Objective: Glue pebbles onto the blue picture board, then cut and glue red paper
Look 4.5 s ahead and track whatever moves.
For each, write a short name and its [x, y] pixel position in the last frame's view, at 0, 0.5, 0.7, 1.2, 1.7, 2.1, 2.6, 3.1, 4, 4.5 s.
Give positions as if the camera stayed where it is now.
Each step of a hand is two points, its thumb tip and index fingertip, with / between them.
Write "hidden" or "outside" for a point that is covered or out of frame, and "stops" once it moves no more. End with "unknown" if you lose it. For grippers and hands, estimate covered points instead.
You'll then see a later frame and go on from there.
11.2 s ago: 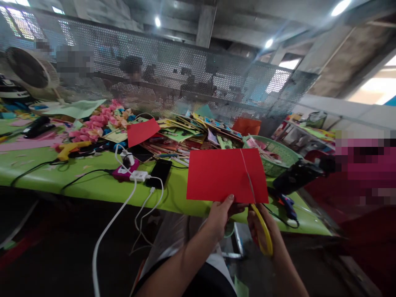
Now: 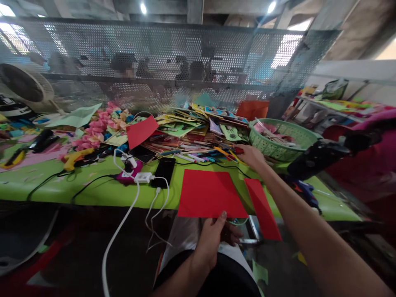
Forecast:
yellow-handled scissors: [228, 152] [241, 155] stops
thin wooden stick: hidden hidden hidden hidden hidden hidden [197, 160] [206, 172] [213, 170] [210, 171]
left hand: [227, 210]/[233, 221] [234, 214]/[245, 221] [224, 213]/[231, 211] [216, 211]/[217, 196] [210, 187]/[212, 180] [210, 188]/[211, 180] [206, 187]/[209, 180] [206, 183]/[207, 176] [205, 184]/[204, 173] [204, 184]/[203, 173]
right hand: [237, 154]/[235, 146] [259, 216]/[250, 195] unknown

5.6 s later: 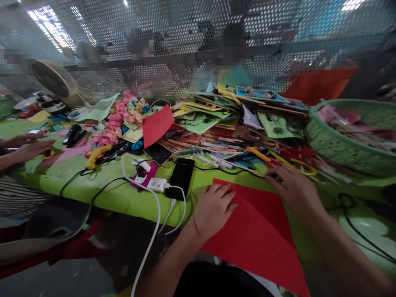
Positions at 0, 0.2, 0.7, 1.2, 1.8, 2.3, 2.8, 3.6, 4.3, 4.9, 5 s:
thin wooden stick: [244, 168] [238, 169] hidden hidden hidden [194, 175] stops
blue hot glue gun: outside outside outside outside outside [302, 190] [271, 186] [237, 183] stops
left hand: [236, 204]/[237, 194] [235, 204]/[237, 193] [232, 201]/[236, 191] [231, 201]/[235, 191] [233, 205]/[236, 193] [232, 209]/[232, 200] [232, 210]/[233, 203] [233, 211]/[232, 206] stops
right hand: [268, 176]/[266, 177] [260, 177]/[258, 177] outside outside outside [303, 206]/[304, 209] unknown

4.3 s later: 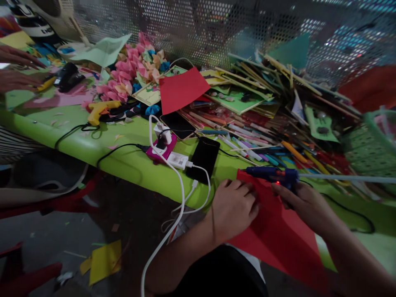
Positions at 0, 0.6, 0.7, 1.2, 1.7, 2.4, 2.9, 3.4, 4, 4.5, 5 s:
blue hot glue gun: [278, 177] [277, 176] [279, 176] [284, 180] [281, 180] [279, 179] [279, 178] [281, 179] [293, 185] [296, 186] [297, 187]
right hand: [270, 184]/[282, 200] [270, 184]/[281, 199] [272, 185]/[284, 200] [275, 187]/[290, 203] [272, 188]/[284, 202] [272, 187]/[281, 199] [271, 186]/[280, 198] [273, 187]/[285, 201] [282, 193]/[296, 208] [285, 195]/[301, 210] [286, 198]/[300, 213]

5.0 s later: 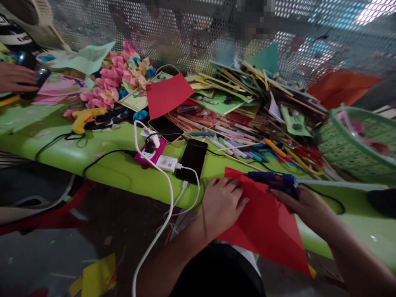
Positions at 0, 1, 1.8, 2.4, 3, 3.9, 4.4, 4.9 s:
blue hot glue gun: [278, 180] [278, 180] [279, 181] [285, 184] [283, 184] [290, 186] [288, 185] [293, 187]
right hand: [269, 191]/[283, 204] [268, 189]/[283, 203] [269, 189]/[284, 203] [275, 191]/[287, 203] [274, 192]/[288, 207] [281, 193]/[288, 208] [277, 193]/[292, 210] [282, 194]/[299, 214]

